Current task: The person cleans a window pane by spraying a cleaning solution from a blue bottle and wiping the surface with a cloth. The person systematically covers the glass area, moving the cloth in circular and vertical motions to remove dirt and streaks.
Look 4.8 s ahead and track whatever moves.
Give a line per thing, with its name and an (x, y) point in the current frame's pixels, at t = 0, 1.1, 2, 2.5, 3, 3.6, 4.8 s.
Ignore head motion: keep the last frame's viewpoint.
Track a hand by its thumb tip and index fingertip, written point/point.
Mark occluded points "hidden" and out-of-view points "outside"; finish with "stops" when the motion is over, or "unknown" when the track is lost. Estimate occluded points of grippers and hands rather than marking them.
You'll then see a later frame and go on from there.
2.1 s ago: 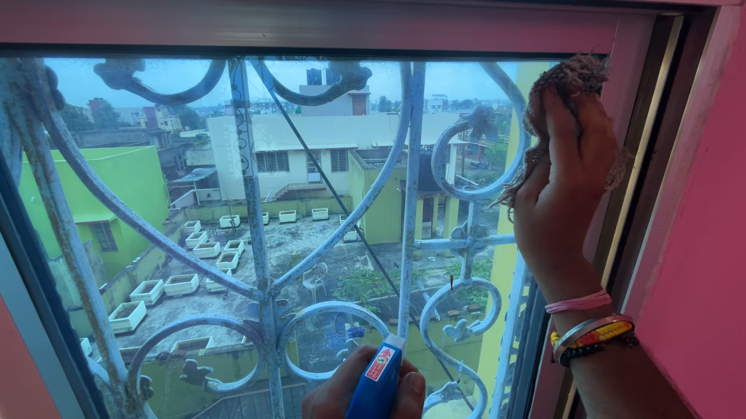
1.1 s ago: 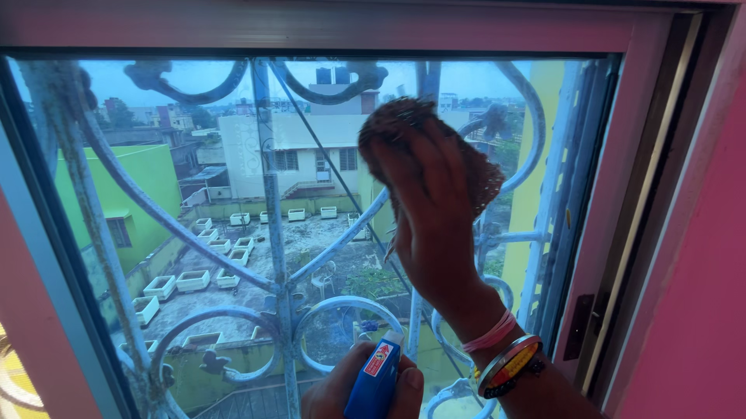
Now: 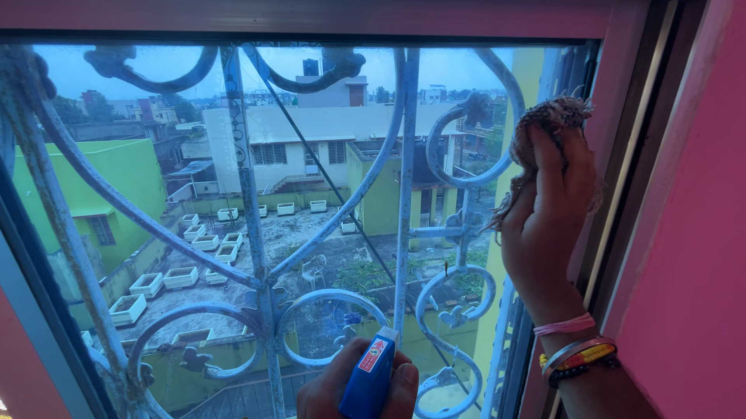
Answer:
spray bottle with blue trigger head: (368, 379) (341, 383) (351, 385) (271, 398) outside outside outside
frayed gray-brown cloth: (549, 149) (382, 203) (536, 191) (515, 209) (399, 225) (351, 240) (387, 234)
left hand: (405, 364)/(397, 369) (380, 368)/(369, 359) (389, 371)/(378, 370) (310, 382)/(293, 360) (137, 412)/(131, 396) (207, 403)/(198, 391) (247, 393)/(232, 394)
right hand: (539, 173)/(533, 129) (364, 237)/(328, 204) (529, 211)/(520, 172) (503, 227)/(495, 186) (379, 246)/(356, 216) (333, 266)/(298, 245) (364, 251)/(342, 221)

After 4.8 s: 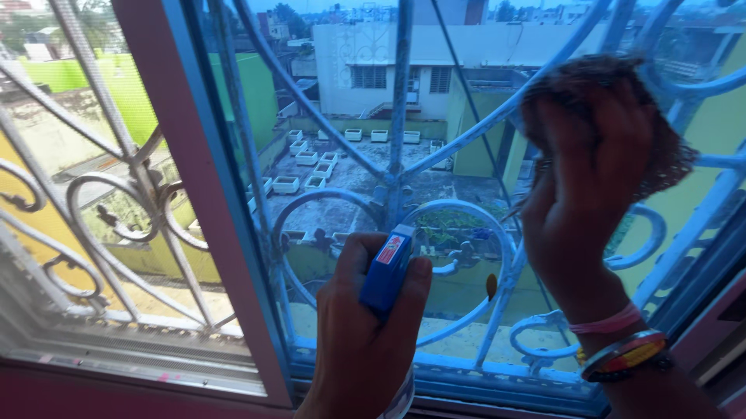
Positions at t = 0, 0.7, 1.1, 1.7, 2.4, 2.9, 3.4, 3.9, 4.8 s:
spray bottle with blue trigger head: (384, 282) (339, 287) (353, 281) (404, 278) (385, 287) (338, 294) (351, 295) (414, 288) (418, 257)
frayed gray-brown cloth: (604, 126) (445, 162) (489, 156) (701, 139) (699, 139) (467, 163) (561, 176) outside (561, 217)
left hand: (422, 262)/(403, 260) (377, 263)/(359, 264) (391, 262)/(372, 257) (444, 259)/(423, 255) (426, 271)/(405, 264) (375, 275)/(354, 268) (390, 277)/(367, 267) (452, 277)/(431, 264) (463, 245)/(434, 231)
right hand: (558, 146)/(545, 103) (422, 196)/(379, 163) (454, 181)/(430, 152) (673, 172)/(657, 126) (657, 162)/(669, 108) (441, 197)/(407, 159) (529, 192)/(512, 162) (738, 214)/outside (526, 232)/(520, 194)

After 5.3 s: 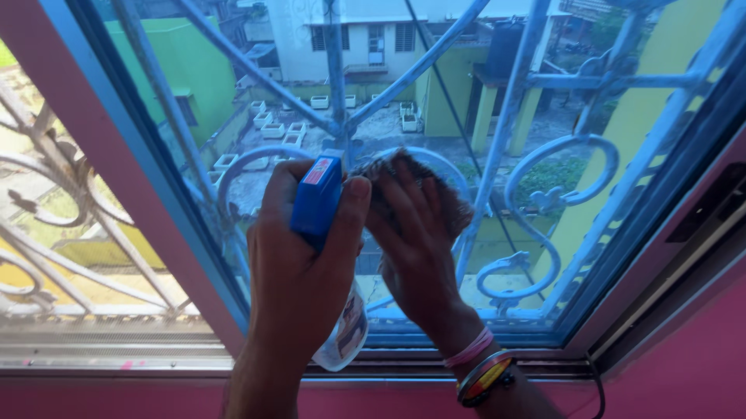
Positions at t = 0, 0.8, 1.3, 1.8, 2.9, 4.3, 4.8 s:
spray bottle with blue trigger head: (315, 212) (304, 221) (301, 229) (271, 243) (301, 258) (147, 266) (132, 270)
frayed gray-brown cloth: (414, 198) (621, 185) (543, 194) (401, 217) (567, 211) (444, 201) (360, 221)
left hand: (362, 186)/(342, 187) (343, 196)/(325, 198) (341, 207)/(324, 210) (311, 220)/(297, 221) (336, 239)/(319, 232) (177, 241)/(182, 243) (165, 240)/(171, 245)
right hand: (394, 234)/(358, 194) (607, 198)/(647, 154) (503, 225)/(548, 167) (385, 250)/(376, 200) (582, 222)/(560, 210) (425, 227)/(430, 182) (347, 248)/(323, 210)

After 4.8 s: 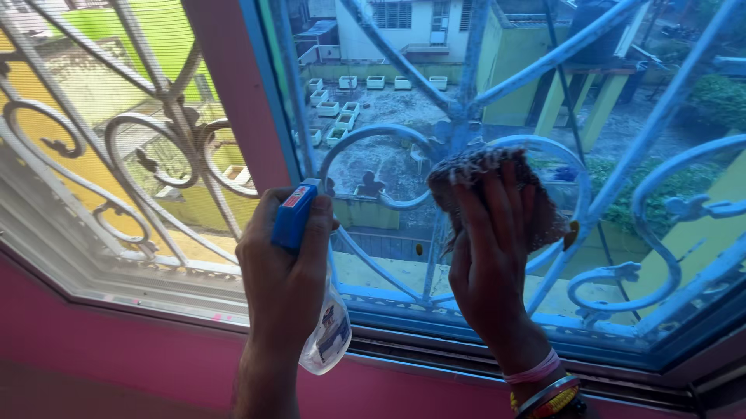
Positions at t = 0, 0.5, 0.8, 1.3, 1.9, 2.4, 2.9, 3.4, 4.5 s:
spray bottle with blue trigger head: (291, 223) (365, 234) (405, 239) (449, 253) (445, 238) (472, 241) (539, 243) (601, 246) (512, 235)
frayed gray-brown cloth: (498, 198) (619, 210) (735, 215) outside outside (602, 201) (713, 218) outside (661, 207)
left hand: (324, 197)/(322, 203) (400, 214)/(393, 212) (443, 224)/(430, 216) (492, 244)/(473, 228) (485, 224)/(470, 221) (512, 226)/(495, 223) (583, 227)/(560, 226) (648, 236)/(624, 237) (552, 223)/(530, 223)
right hand: (475, 225)/(460, 183) (585, 230)/(605, 193) (697, 231)/outside outside (713, 206)/outside (576, 234)/(575, 195) (678, 239)/(712, 200) outside (619, 230)/(652, 188)

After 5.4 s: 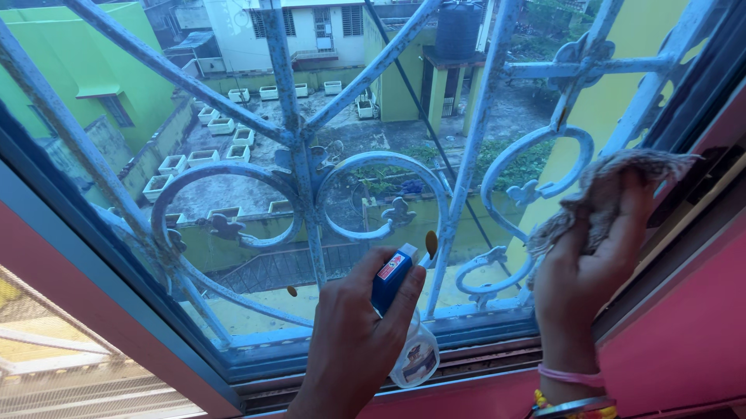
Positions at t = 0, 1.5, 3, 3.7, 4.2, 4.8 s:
spray bottle with blue trigger head: (392, 285) (191, 320) (175, 339) (171, 347) (192, 343) (171, 347)
frayed gray-brown cloth: (606, 204) (333, 197) (380, 140) (408, 119) (609, 61) (517, 96)
left hand: (422, 270)/(410, 269) (229, 277)/(221, 271) (217, 292)/(224, 293) (210, 304)/(220, 308) (232, 306)/(240, 310) (214, 299)/(229, 311)
right hand: (580, 209)/(629, 171) (324, 246)/(299, 217) (378, 200)/(373, 120) (399, 181)/(391, 106) (563, 87)/(619, 1) (485, 142)/(524, 45)

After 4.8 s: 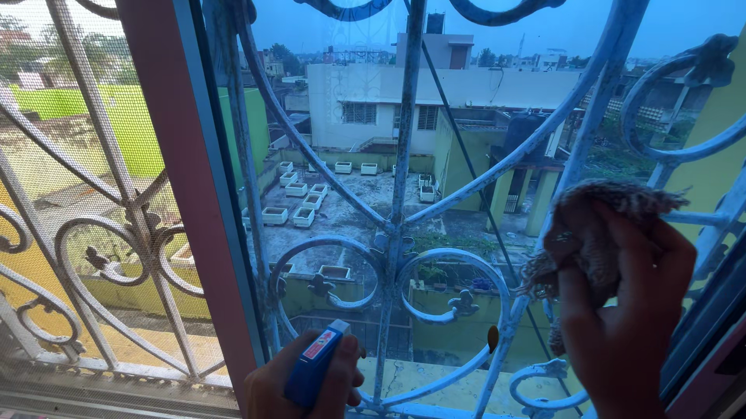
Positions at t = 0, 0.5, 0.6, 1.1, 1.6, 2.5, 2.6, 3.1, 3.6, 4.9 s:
spray bottle with blue trigger head: (312, 369) (259, 369) (262, 369) (246, 378) (258, 372) (256, 371) (255, 372) (243, 375) (254, 372) (291, 368)
frayed gray-brown cloth: (598, 242) (453, 278) (434, 289) (493, 236) (573, 215) (381, 306) (380, 303) (456, 181) (428, 197) (454, 116)
left hand: (349, 340)/(350, 353) (301, 326)/(304, 350) (300, 327)/(303, 353) (288, 333)/(290, 357) (297, 332)/(298, 352) (294, 331)/(295, 356) (293, 332)/(295, 357) (282, 333)/(284, 355) (292, 329)/(294, 352) (325, 343)/(314, 342)
right hand: (569, 267)/(605, 213) (448, 311)/(448, 265) (435, 320)/(427, 273) (476, 269)/(485, 216) (554, 235)/(571, 189) (389, 335)/(368, 299) (390, 334)/(371, 297) (451, 226)/(452, 158) (432, 245)/(419, 178) (451, 177)/(451, 96)

